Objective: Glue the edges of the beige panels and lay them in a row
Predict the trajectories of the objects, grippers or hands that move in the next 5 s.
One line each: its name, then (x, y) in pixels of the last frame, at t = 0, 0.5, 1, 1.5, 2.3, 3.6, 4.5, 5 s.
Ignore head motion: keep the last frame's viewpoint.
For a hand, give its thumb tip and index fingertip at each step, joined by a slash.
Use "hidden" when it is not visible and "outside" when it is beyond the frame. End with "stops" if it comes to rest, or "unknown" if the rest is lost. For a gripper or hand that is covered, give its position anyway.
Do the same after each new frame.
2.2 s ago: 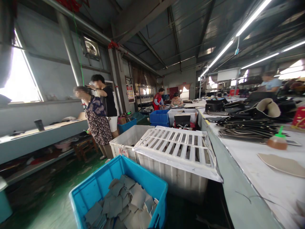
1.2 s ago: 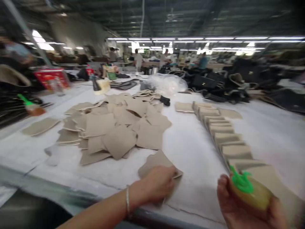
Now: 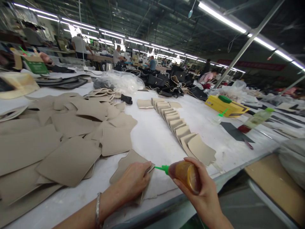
amber glue bottle with green nozzle: (184, 174) (186, 174) (186, 173) (186, 179) (185, 190) (186, 195) (187, 189) (187, 179)
left hand: (147, 173)/(152, 176) (148, 174)/(153, 174) (148, 175)/(154, 175) (149, 174)/(155, 172) (148, 175)/(154, 166) (148, 175)/(152, 165) (147, 175)/(153, 166) (148, 174)/(154, 168)
right hand: (176, 176)/(185, 159) (178, 176)/(187, 160) (180, 174)/(188, 161) (181, 178)/(186, 164) (180, 192)/(185, 175) (182, 198)/(190, 180) (182, 190)/(189, 176) (183, 180)/(190, 168)

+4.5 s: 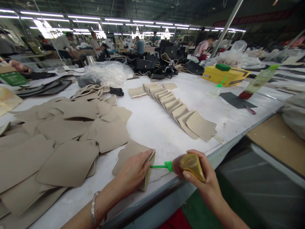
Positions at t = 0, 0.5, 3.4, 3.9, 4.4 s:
amber glue bottle with green nozzle: (187, 167) (187, 157) hidden hidden hidden
beige panel: (133, 161) (133, 161) hidden (137, 91) (137, 91)
beige panel: (112, 134) (112, 134) (112, 134) (115, 136) (138, 158)
right hand: (183, 168)/(189, 153) (183, 159)/(189, 146) unknown

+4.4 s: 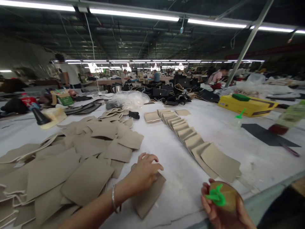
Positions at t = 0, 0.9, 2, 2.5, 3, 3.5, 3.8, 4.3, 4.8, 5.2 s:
amber glue bottle with green nozzle: hidden (224, 203) (192, 181) (194, 185) (195, 185) (193, 192) (193, 191) (191, 206) (192, 213) (192, 211)
beige panel: (148, 190) (140, 181) (141, 184) (141, 183) (141, 184) stops
left hand: (154, 177)/(160, 172) (147, 198)/(152, 191) (154, 184)/(163, 179) (154, 187)/(163, 183) (155, 186)/(163, 183) (156, 186)/(163, 182) (156, 186)/(163, 180) (155, 187)/(162, 179) stops

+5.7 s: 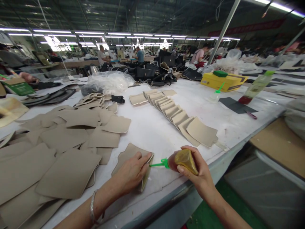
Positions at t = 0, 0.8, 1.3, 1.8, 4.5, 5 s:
amber glue bottle with green nozzle: (183, 162) (184, 163) (183, 154) (182, 182) hidden hidden
beige panel: (132, 164) (132, 164) (132, 164) (132, 165) (140, 98) (138, 99)
left hand: (147, 162)/(153, 155) (147, 162)/(153, 156) (148, 163)/(154, 156) (147, 163)/(152, 155) (136, 96)/(137, 98) (129, 129)/(125, 123)
right hand: (177, 164)/(183, 150) (179, 164)/(184, 148) (179, 156)/(185, 144) (179, 182)/(183, 164) unknown

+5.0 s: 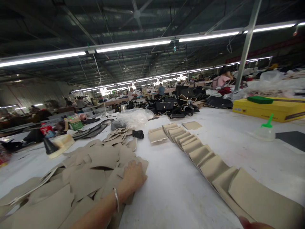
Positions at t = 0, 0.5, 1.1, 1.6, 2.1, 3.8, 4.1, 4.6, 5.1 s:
beige panel: (137, 170) (146, 228) outside outside outside outside stops
left hand: (145, 176)/(142, 166) outside/(169, 226) outside outside outside outside outside unknown

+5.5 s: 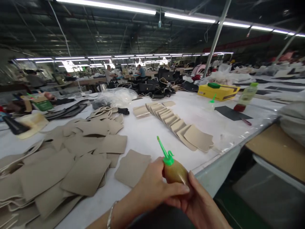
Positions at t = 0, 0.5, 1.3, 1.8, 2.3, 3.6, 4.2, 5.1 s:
amber glue bottle with green nozzle: (176, 175) (184, 165) (185, 160) (173, 156) (169, 153) (172, 156) (170, 159) (168, 169)
beige panel: (132, 168) (133, 166) (132, 163) (131, 162) (131, 161) (131, 162) stops
left hand: (183, 184)/(178, 171) (141, 178)/(141, 170) (141, 171)/(144, 165) (139, 165)/(148, 159) (140, 167)/(149, 160) (140, 167)/(147, 162) (141, 168)/(147, 161) (141, 168)/(145, 159)
right hand: (188, 172)/(171, 166) (189, 158)/(184, 153) (182, 157)/(185, 148) (166, 158)/(172, 145) (162, 154)/(168, 144) (166, 157)/(171, 146) (166, 158)/(170, 149) (164, 170)/(168, 157)

